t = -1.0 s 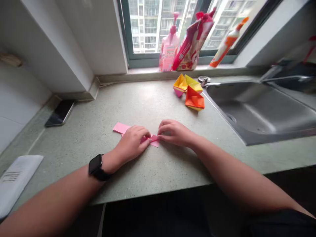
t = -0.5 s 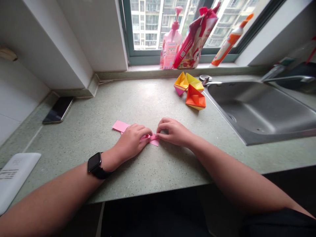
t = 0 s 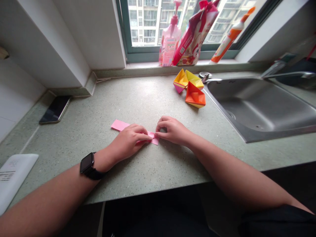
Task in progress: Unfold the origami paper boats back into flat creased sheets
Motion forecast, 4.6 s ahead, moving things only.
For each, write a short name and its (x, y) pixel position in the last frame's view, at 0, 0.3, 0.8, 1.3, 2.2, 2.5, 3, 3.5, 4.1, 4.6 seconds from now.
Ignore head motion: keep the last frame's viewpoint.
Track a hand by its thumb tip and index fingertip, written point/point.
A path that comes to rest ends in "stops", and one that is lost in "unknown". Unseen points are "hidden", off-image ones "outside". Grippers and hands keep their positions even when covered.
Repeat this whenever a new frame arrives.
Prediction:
left hand: (149, 141)/(154, 141) (149, 141)/(153, 143) (148, 143)/(153, 144) (150, 144)/(155, 142) (150, 143)/(154, 143) (150, 143)/(155, 142) (151, 143)/(157, 141) (150, 144)/(149, 147) (147, 142)/(150, 140) (151, 139)/(151, 138)

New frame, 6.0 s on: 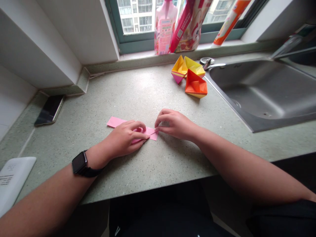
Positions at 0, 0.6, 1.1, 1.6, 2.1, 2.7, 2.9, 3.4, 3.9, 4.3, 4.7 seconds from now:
pink folded origami paper: (138, 130) (137, 130) (139, 129) (138, 129) (137, 129) (137, 131) (136, 133) (133, 133) (141, 130) (145, 129) (140, 132)
left hand: (146, 140)/(150, 140) (147, 140)/(151, 139) (147, 138)/(154, 135) (146, 141)/(151, 133) (147, 147)/(156, 135) (141, 147)/(143, 144) (130, 137)/(134, 138) (125, 135)/(125, 135) (132, 138)/(130, 136) (134, 139)/(131, 138) (135, 136)/(134, 135)
right hand: (157, 129)/(155, 131) (156, 137)/(153, 140) (163, 132)/(161, 137) (159, 135)/(157, 139) (158, 135)/(159, 140) (162, 133)/(161, 137) (163, 133)/(162, 138) (155, 137)/(149, 137) (160, 122)/(157, 121) (158, 115)/(158, 119) (141, 125)/(140, 125)

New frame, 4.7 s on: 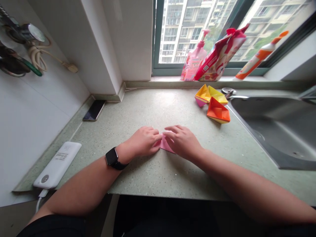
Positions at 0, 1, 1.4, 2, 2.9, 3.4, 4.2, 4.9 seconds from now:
pink folded origami paper: (164, 142) (164, 134) (166, 131) stops
left hand: (160, 145)/(158, 144) (156, 139)/(153, 140) (158, 138)/(156, 140) (163, 143)/(164, 142) (161, 143)/(162, 139) stops
right hand: (166, 136)/(164, 137) (165, 139)/(165, 140) (164, 138)/(164, 139) (163, 142)/(165, 144) stops

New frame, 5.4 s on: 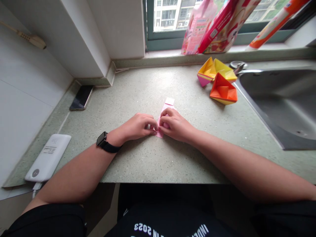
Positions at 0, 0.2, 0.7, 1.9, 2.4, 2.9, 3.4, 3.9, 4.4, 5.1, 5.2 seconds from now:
left hand: (156, 132)/(157, 133) (156, 133)/(158, 135) (156, 133)/(158, 135) (155, 132)/(162, 134) (154, 131)/(162, 135) (157, 133)/(159, 136) (146, 129)/(157, 132) (147, 127)/(155, 132) (149, 128)/(155, 133) (157, 132)/(154, 131) (155, 133)/(155, 131)
right hand: (158, 128)/(163, 130) (158, 128)/(164, 130) (163, 122)/(163, 125) (164, 126)/(165, 128) (163, 127)/(167, 129) (163, 127)/(166, 128) (160, 128)/(165, 128) (152, 132)/(160, 128) (158, 125)/(163, 127) (160, 128)/(162, 125) (160, 128)/(162, 125)

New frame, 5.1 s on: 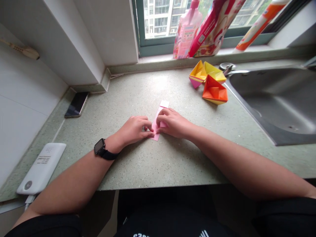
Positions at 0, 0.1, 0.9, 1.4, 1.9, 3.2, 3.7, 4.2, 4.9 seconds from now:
pink folded origami paper: (159, 120) (159, 120) (160, 121) (159, 120) (159, 120) (158, 116) (153, 108) (150, 112) (151, 111)
left hand: (153, 135)/(150, 135) (151, 136)/(151, 134) (150, 137)/(151, 134) (151, 135)/(152, 135) (161, 130)/(151, 130) (155, 129)/(151, 118) (125, 108)/(124, 96) (142, 121)/(141, 111) (142, 122)/(145, 124)
right hand: (156, 131)/(157, 128) (156, 131)/(157, 128) (152, 133)/(157, 128) (162, 125)/(160, 129) (163, 124)/(161, 128) (165, 114)/(167, 104) (165, 116)/(159, 112) (159, 130)/(154, 124) (158, 124)/(154, 118)

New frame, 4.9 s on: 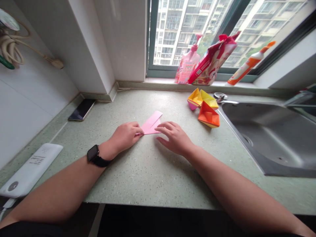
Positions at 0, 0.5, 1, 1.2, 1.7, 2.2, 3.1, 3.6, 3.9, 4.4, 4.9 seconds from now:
pink folded origami paper: (151, 125) (155, 127) (162, 132) stops
left hand: (141, 134)/(144, 137) (150, 143)/(146, 145) (151, 144)/(149, 146) (153, 145)/(149, 147) (154, 145)/(149, 147) (153, 146)/(149, 146) stops
right hand: (156, 138)/(153, 132) (155, 144)/(153, 141) (155, 144)/(157, 147) (154, 144)/(156, 146) (154, 143)/(156, 144) (153, 143)/(155, 144) stops

